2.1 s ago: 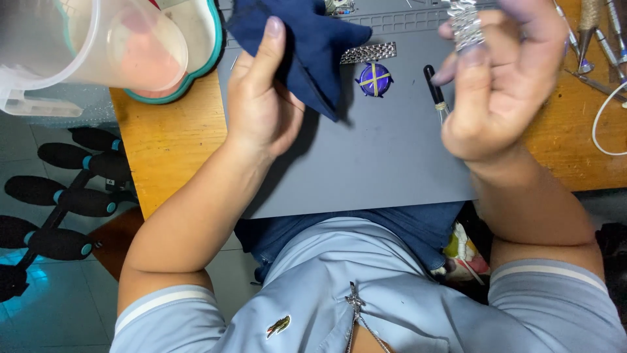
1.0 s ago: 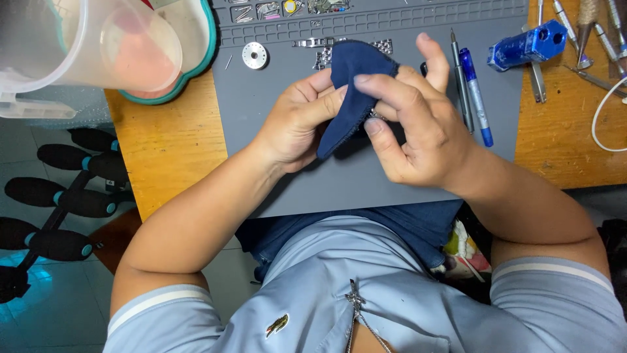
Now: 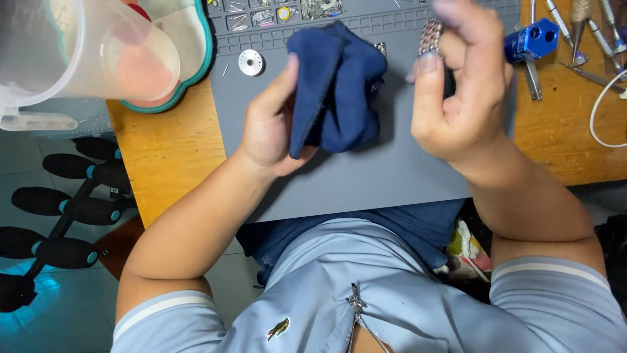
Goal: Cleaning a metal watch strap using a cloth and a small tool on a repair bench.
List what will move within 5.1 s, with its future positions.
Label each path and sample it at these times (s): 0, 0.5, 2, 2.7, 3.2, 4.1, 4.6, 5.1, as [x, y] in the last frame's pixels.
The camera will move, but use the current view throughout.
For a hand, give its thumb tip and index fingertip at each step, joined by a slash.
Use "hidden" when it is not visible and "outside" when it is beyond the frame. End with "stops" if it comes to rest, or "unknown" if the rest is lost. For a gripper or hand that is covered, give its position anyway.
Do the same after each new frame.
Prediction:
dark blue cloth: [335, 86] [337, 102] [313, 69] [326, 82] [337, 93] [342, 106] [342, 114] [338, 109]
short metal watch strap section: [430, 39] [355, 65] [346, 102] [371, 92] [382, 94] [393, 105] [392, 106] [387, 103]
left hand: [293, 57]/[355, 55] [337, 86]/[355, 78] [316, 77]/[308, 87] [352, 115]/[333, 103] [348, 117]/[350, 115] [351, 123]/[345, 112] [351, 124]/[355, 101] [343, 117]/[355, 98]
right hand: [432, 55]/[444, 4] [359, 117]/[340, 98] [348, 114]/[356, 91] [383, 78]/[376, 83] [366, 102]/[374, 94] [363, 108]/[371, 112] [360, 109]/[376, 112] [363, 109]/[370, 111]

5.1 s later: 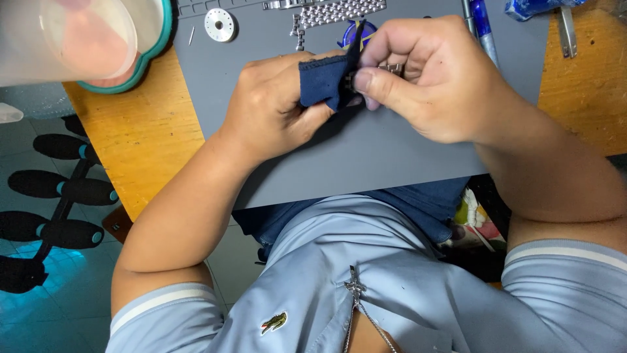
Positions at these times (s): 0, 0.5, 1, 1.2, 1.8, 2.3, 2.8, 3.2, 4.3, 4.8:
dark blue cloth: [326, 80] [319, 82] [316, 76] [308, 71] [311, 91] [322, 91] [342, 102] [346, 87] [347, 82] [342, 103]
short metal watch strap section: [386, 71] [352, 83] [336, 81] [345, 72] [329, 68] [333, 61] [337, 54] [341, 45] hidden hidden
left hand: [333, 90]/[346, 65] [338, 87]/[344, 91] [350, 93]/[349, 61] [343, 92]/[335, 66] [331, 84]/[321, 88] [331, 73]/[340, 77] [304, 107]/[329, 108] [338, 82]/[341, 79] [313, 59]/[343, 60] [320, 69]/[328, 94]
right hand: [356, 79]/[365, 82] [358, 70]/[369, 69] [349, 75]/[366, 52] [357, 81]/[364, 42] [359, 71]/[349, 35] [359, 71]/[343, 52] [354, 64]/[348, 46] [357, 64]/[341, 25] unknown

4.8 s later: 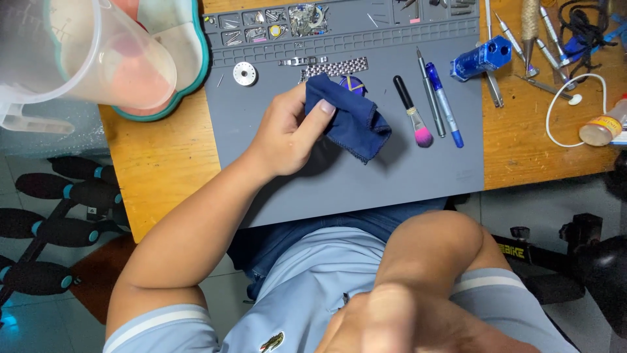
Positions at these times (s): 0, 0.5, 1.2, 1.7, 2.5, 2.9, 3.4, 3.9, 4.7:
dark blue cloth: [349, 116] [352, 112] [334, 92] [347, 83] [353, 96] [345, 94] [348, 111] [338, 94] [320, 89]
short metal watch strap section: hidden hidden hidden hidden [384, 77] [372, 67] hidden hidden hidden
left hand: [335, 91]/[339, 110] [337, 93]/[343, 107] [322, 78]/[327, 72] [337, 89]/[338, 90] [338, 96]/[327, 98] [334, 97]/[335, 85] [335, 106]/[336, 98] [331, 99]/[313, 105] [324, 87]/[331, 73]

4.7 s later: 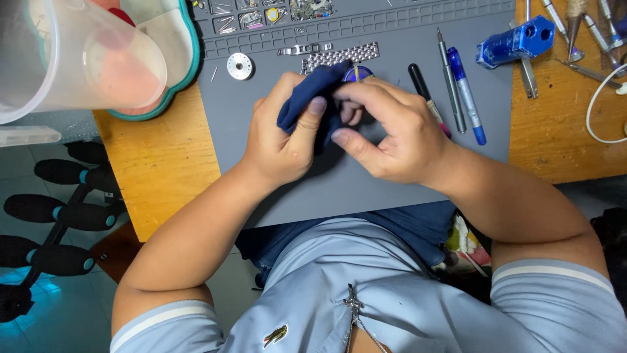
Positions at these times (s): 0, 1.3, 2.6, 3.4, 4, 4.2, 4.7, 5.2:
dark blue cloth: [313, 100] [346, 98] [323, 96] [332, 107] [336, 104] [330, 104] [304, 82] [306, 88]
left hand: [318, 100]/[327, 80] [346, 121]/[352, 101] [319, 106]/[339, 100] [336, 110]/[343, 95] [338, 109]/[340, 99] [339, 119]/[332, 79] [296, 80]/[336, 91] [312, 89]/[309, 133]
right hand: [337, 130]/[338, 96] [347, 110]/[356, 107] [348, 112]/[362, 108] [355, 103]/[362, 97] [359, 99]/[371, 93] [353, 101]/[356, 87] [340, 123]/[339, 107] [346, 120]/[352, 106]

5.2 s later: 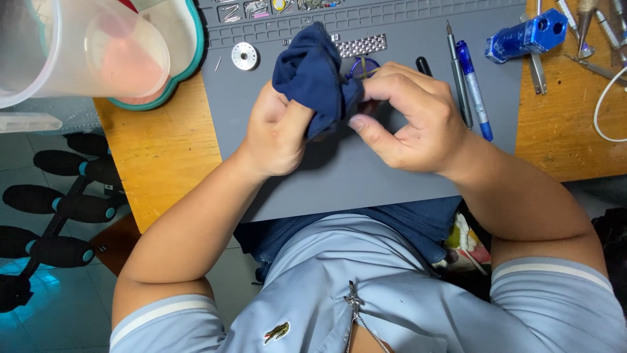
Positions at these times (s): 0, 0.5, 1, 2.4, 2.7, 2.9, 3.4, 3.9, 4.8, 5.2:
dark blue cloth: [315, 78] [311, 80] [325, 96] hidden hidden hidden [274, 84] [249, 98] [317, 99] [341, 89]
left hand: [322, 79]/[317, 125] [310, 86]/[315, 92] [332, 106]/[333, 64] unknown
right hand: [354, 112]/[361, 98] [368, 93]/[366, 72] [369, 92]/[369, 68] [359, 121]/[361, 107] [344, 124]/[347, 89] [352, 97]/[347, 77] [322, 65]/[328, 54] [324, 77]/[312, 53] [332, 77]/[337, 82] [348, 75]/[348, 76]

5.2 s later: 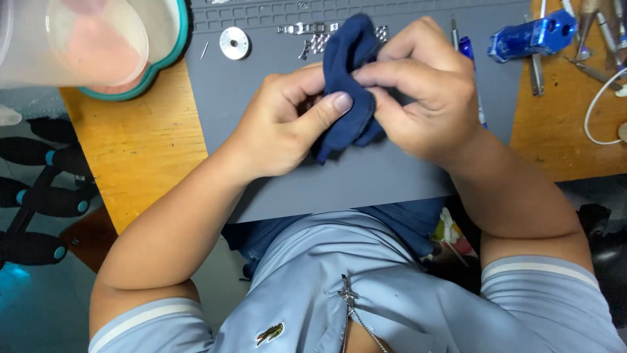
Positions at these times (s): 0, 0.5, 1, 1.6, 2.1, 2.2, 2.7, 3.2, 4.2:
dark blue cloth: [349, 88] [332, 83] [343, 93] [346, 92] [352, 77] [354, 74] [359, 74] [354, 71] [366, 79]
left hand: [347, 94]/[361, 95] [323, 64]/[335, 86] [343, 92]/[330, 113] [347, 92]/[331, 89] [349, 87]/[338, 90] [347, 84]/[340, 85] [341, 76]/[343, 73] [350, 87]/[343, 75] [342, 95]/[350, 76]
right hand: [356, 72]/[356, 74] [367, 86]/[370, 39] [371, 91]/[380, 38] [374, 86]/[379, 41] [349, 100]/[373, 80] [355, 95]/[368, 79] [397, 63]/[372, 61] [373, 72]/[372, 59] [371, 80]/[371, 66]

